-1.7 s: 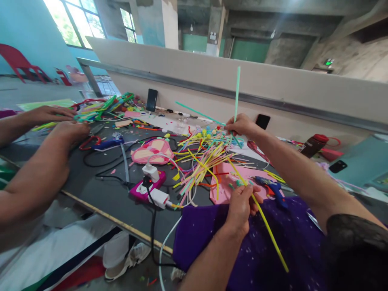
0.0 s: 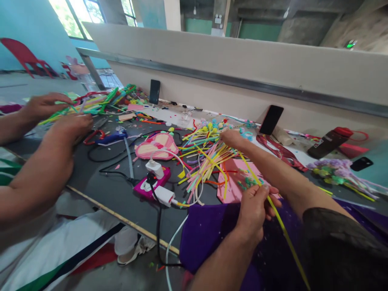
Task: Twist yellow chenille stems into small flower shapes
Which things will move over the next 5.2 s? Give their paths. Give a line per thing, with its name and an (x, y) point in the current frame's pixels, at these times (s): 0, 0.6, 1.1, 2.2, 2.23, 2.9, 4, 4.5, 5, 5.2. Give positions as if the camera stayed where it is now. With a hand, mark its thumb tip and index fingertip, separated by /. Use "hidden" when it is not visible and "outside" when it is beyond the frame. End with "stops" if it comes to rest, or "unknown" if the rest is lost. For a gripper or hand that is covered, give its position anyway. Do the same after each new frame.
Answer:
yellow chenille stem: (273, 207) (274, 209) (276, 211) (275, 211) (276, 211) (273, 206) (275, 209) (272, 209) (265, 197) (266, 199)
pair of mint green chenille stems: (229, 109) (239, 104) (211, 172) (215, 163) (215, 163) (236, 115) hidden (263, 80) (284, 134) (348, 114)
left hand: (268, 184)/(277, 191) (268, 185)/(278, 193) (270, 186)/(280, 194) (269, 185)/(278, 192) (269, 186)/(278, 192) (268, 185)/(277, 192) (267, 184)/(277, 190) (264, 183)/(272, 189) (259, 177)/(258, 183) (256, 175)/(253, 171)
right hand: (224, 138)/(224, 139) (245, 118)/(244, 122) (220, 156)/(216, 155) (234, 155)/(224, 154) (236, 156)/(226, 155) (247, 133)/(248, 135) (228, 122)/(227, 123) (253, 110)/(253, 114) (278, 158)/(277, 161) (326, 144)/(318, 148)

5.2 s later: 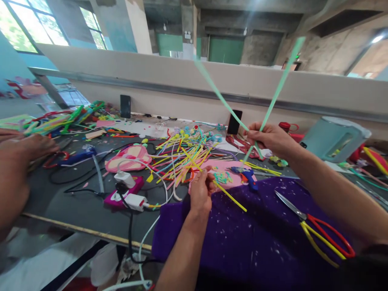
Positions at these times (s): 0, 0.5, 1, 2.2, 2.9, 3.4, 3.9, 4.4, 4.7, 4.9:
yellow chenille stem: (219, 187) (225, 184) (224, 184) (219, 186) (216, 174) (219, 183) (230, 194) (241, 215) (243, 204) (232, 189)
pair of mint green chenille stems: (252, 117) (246, 195) (240, 195) (226, 175) (224, 247) hidden hidden hidden hidden hidden
left hand: (209, 169)/(211, 167) (232, 179)/(235, 183) (233, 182)/(235, 181) (213, 170)/(214, 169) (228, 174)/(228, 175) (227, 175)/(226, 177) (234, 179)/(238, 185) (252, 197)/(255, 207) (251, 193)/(252, 197) (235, 179)/(235, 179)
right hand: (245, 138)/(244, 142) (238, 197)/(239, 204) (235, 199)/(240, 206) (245, 186)/(250, 193) (251, 247)/(257, 251) unknown

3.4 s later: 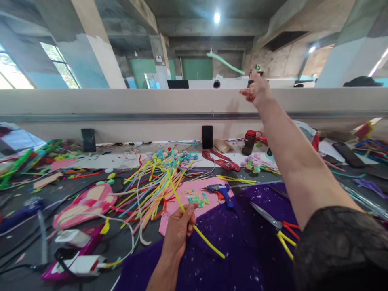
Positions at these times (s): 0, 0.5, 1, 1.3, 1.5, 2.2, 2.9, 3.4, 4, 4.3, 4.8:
yellow chenille stem: (187, 217) (197, 230) (211, 253) (214, 237) (200, 222) (214, 213) (204, 215) (221, 213) (212, 212) (201, 197) (202, 202)
left hand: (194, 206)/(196, 207) (200, 211)/(207, 214) (219, 228)/(226, 236) (219, 223)/(224, 225) (202, 210)/(205, 207) (207, 216)/(206, 209) (210, 221)/(212, 211) (222, 229)/(221, 214) (213, 217)/(215, 210) (226, 211)/(224, 202) (219, 209)/(218, 203)

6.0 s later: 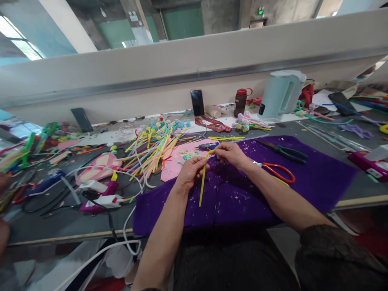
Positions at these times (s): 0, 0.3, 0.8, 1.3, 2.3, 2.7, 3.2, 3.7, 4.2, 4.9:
yellow chenille stem: (206, 162) (202, 164) (202, 166) (198, 161) (204, 161) (206, 162) (206, 162) (213, 161) (207, 157) (213, 156)
left hand: (207, 160)/(207, 162) (205, 158)/(204, 160) (208, 162)/(208, 162) (201, 156)/(200, 158) (207, 160)/(209, 162) (209, 161)/(210, 166) (211, 165)/(209, 169) (212, 164)/(213, 168) (209, 161)/(208, 164) (215, 163)/(214, 168)
right hand: (216, 152)/(215, 155) (207, 163)/(202, 162) (209, 163)/(202, 160) (214, 152)/(215, 153) (210, 160)/(207, 162) (212, 160)/(206, 160) (210, 160)/(206, 159) (223, 142)/(223, 145) (210, 156)/(208, 158) (214, 151)/(213, 155)

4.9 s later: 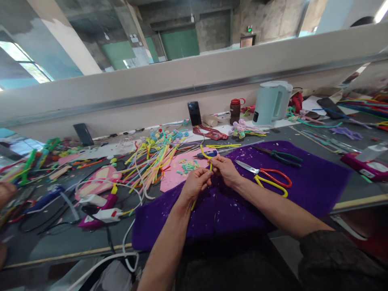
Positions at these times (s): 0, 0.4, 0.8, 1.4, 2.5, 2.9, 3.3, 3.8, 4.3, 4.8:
yellow chenille stem: (210, 164) (210, 168) (205, 172) (196, 179) (207, 178) (205, 180) (203, 180) (199, 181) stops
left hand: (212, 171)/(212, 176) (206, 168)/(207, 165) (204, 168)/(204, 168) (186, 165)/(188, 164) (209, 171)/(213, 174) (207, 170)/(209, 172) (207, 169)/(208, 172) (203, 171)/(202, 175) stops
right hand: (211, 160)/(211, 163) (211, 160)/(211, 164) (206, 168)/(208, 173) (201, 186)/(204, 188) (210, 160)/(211, 164) (208, 162)/(211, 164) (209, 161)/(211, 165) (206, 170)/(203, 166) (207, 169)/(205, 167) (207, 166)/(204, 165)

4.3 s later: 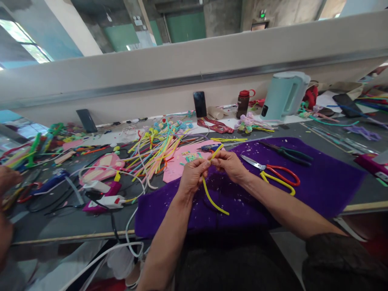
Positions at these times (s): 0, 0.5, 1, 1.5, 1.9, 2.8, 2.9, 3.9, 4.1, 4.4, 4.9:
yellow chenille stem: (204, 175) (204, 173) (202, 173) (202, 179) (203, 179) (212, 177) (213, 176) (218, 175) (221, 175) (215, 173) (216, 161)
left hand: (210, 162)/(208, 166) (209, 161)/(210, 166) (206, 162)/(207, 163) (210, 168)/(207, 171) (211, 166)/(208, 167) (209, 162)/(206, 163) (208, 162)/(205, 162) (204, 160)/(205, 160) (206, 162)/(206, 162) (199, 159)/(197, 158) (195, 160)/(192, 157)
right hand: (212, 162)/(211, 161) (213, 159)/(209, 158) (215, 161)/(208, 158) (215, 166)/(208, 165) (214, 162)/(210, 163) (211, 163)/(203, 159) (210, 164)/(203, 158) (211, 163)/(210, 165) (211, 165)/(210, 168) (213, 160)/(208, 158) (208, 172)/(203, 162)

